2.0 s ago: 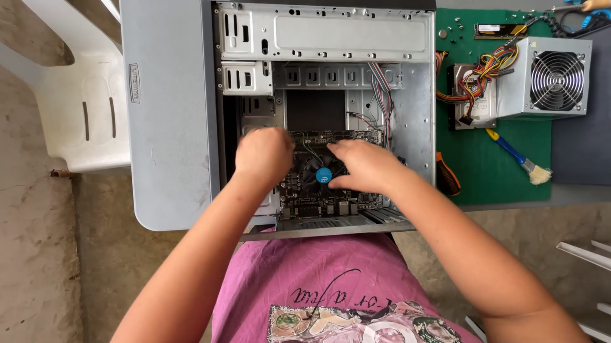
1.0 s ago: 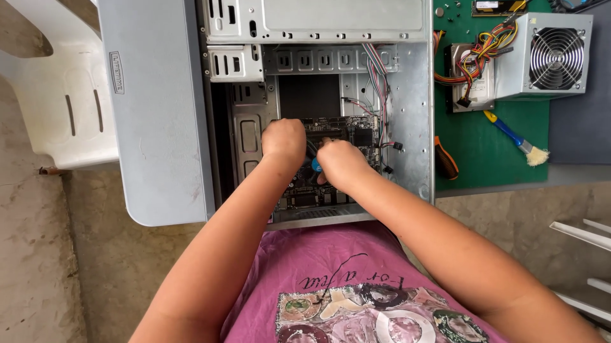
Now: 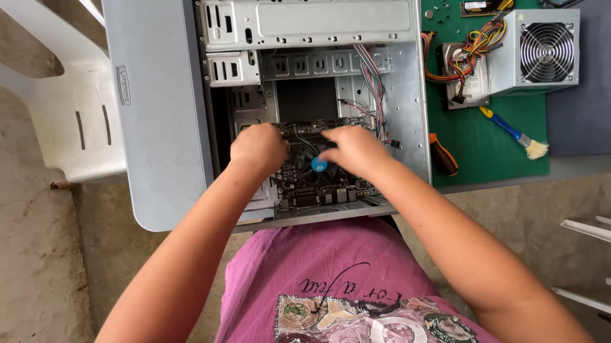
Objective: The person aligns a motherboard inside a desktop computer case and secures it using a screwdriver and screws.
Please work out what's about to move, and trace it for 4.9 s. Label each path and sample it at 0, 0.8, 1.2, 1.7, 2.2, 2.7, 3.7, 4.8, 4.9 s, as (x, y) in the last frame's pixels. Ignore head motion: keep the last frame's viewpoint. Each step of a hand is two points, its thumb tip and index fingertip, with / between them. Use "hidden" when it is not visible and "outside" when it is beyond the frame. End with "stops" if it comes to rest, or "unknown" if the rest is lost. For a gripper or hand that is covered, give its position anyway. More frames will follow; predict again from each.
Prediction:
left hand: (280, 142)/(273, 151) (291, 160)/(284, 170) (297, 148)/(287, 157) (295, 148)/(292, 145) (296, 147)/(290, 145) (326, 185)/(316, 147) (320, 162)/(319, 159) (322, 173)/(320, 156) (326, 179)/(320, 149)
right hand: (321, 154)/(324, 134) (345, 144)/(340, 139) (334, 141)/(334, 140) (330, 144)/(331, 143) (331, 141)/(332, 138) (333, 139)/(332, 138) (333, 143)/(336, 143) (345, 126)/(341, 126) (344, 126)/(341, 126)

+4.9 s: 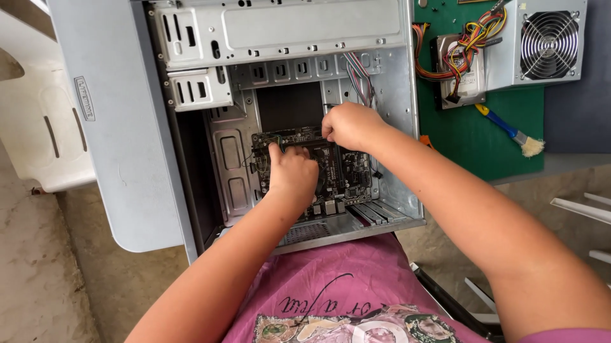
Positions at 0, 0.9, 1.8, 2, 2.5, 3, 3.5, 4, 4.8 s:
left hand: (313, 197)/(305, 164) (307, 177)/(305, 176) (307, 186)/(303, 159) (312, 203)/(304, 153) (294, 191)/(306, 159) (291, 186)/(304, 162) (299, 169)/(307, 154) (297, 169)/(304, 154) (295, 175)/(299, 160)
right hand: (330, 139)/(328, 139) (323, 153)/(336, 161) (316, 149)/(322, 145) (327, 146)/(331, 148) (331, 198)/(340, 201) (327, 197)/(339, 199) (327, 195)/(336, 201) (321, 203)/(331, 200) (327, 197)/(339, 191)

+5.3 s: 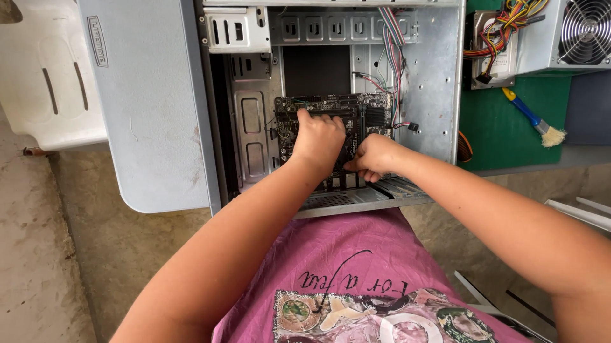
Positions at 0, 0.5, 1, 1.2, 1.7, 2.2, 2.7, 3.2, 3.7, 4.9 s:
left hand: (321, 141)/(329, 128) (322, 139)/(326, 131) (321, 141)/(325, 131) (321, 143)/(326, 131) (320, 145)/(325, 131) (320, 151)/(329, 129) (327, 169)/(336, 120) (324, 155)/(332, 121) (325, 151)/(334, 122) (323, 150)/(332, 122)
right hand: (345, 168)/(355, 170) (344, 169)/(354, 171) (342, 172)/(351, 165) (350, 169)/(352, 162) (351, 168)/(353, 164) (371, 140)/(369, 141) (369, 126)/(365, 126) (364, 114)/(360, 108) (353, 121)/(349, 116) (349, 119)/(349, 120)

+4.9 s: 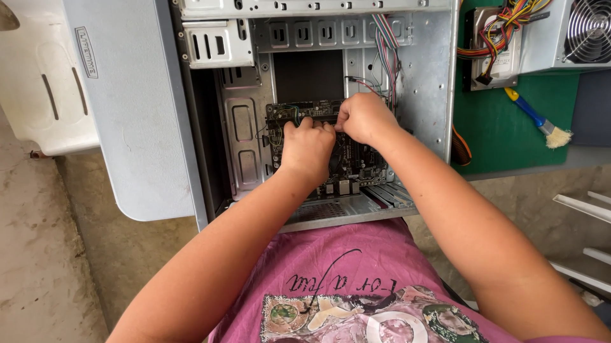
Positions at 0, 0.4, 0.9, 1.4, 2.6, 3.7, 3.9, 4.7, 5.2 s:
left hand: (315, 157)/(323, 129) (315, 158)/(323, 132) (322, 183)/(323, 135) (270, 140)/(271, 148) (283, 131)/(282, 139) (277, 169)/(277, 171) (284, 172)/(279, 173) (276, 156)/(275, 166) (275, 157)/(280, 167)
right hand: (340, 126)/(341, 126) (345, 129)/(343, 130) (345, 128)/(347, 130) (325, 173)/(329, 133) stops

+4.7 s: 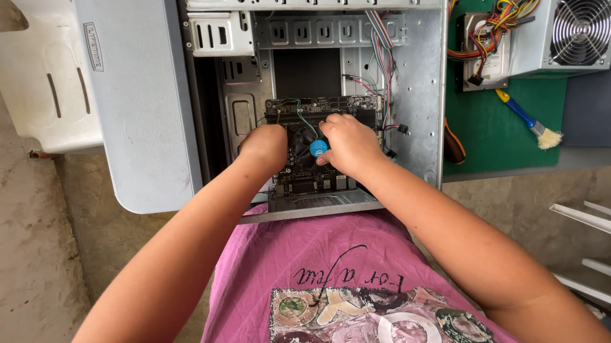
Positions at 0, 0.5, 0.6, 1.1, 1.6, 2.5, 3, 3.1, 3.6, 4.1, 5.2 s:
left hand: (272, 150)/(270, 160) (270, 145)/(275, 156) (275, 156)/(277, 168) (292, 171)/(286, 176) (296, 175)/(287, 180) (280, 155)/(276, 164) (281, 158)/(276, 169) (281, 158)/(277, 168) (282, 156)/(278, 162) (282, 152)/(277, 160) (281, 146)/(275, 157)
right hand: (315, 167)/(324, 126) (317, 167)/(323, 127) (316, 166)/(323, 127) (314, 167)/(322, 126) (316, 165)/(322, 127) (356, 148)/(343, 146) (356, 149)/(341, 147) (356, 150)/(340, 147) (362, 149)/(345, 151) (356, 144)/(345, 145) (338, 168)/(322, 121)

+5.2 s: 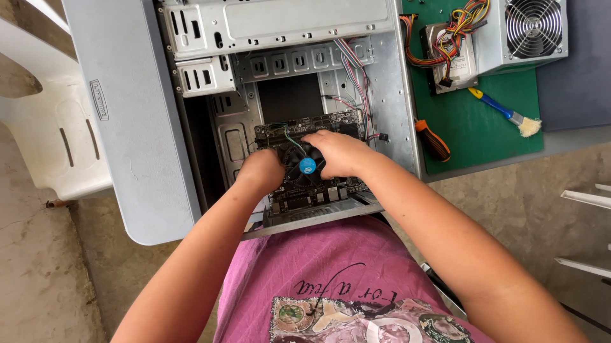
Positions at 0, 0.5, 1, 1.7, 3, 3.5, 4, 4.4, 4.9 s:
left hand: (274, 167)/(270, 178) (272, 172)/(268, 177) (272, 185)/(268, 198) (281, 182)/(278, 192) (275, 158)/(275, 160) (276, 150)/(277, 149) (277, 148)/(281, 143) (271, 153)/(275, 147) (276, 149)/(281, 147)
right hand: (326, 180)/(307, 139) (317, 172)/(307, 136) (334, 157)/(331, 144) (330, 181)/(342, 185) (329, 143)/(325, 142) (329, 143)/(325, 140) (328, 139)/(319, 136) (327, 145)/(322, 138) (325, 139)/(314, 138)

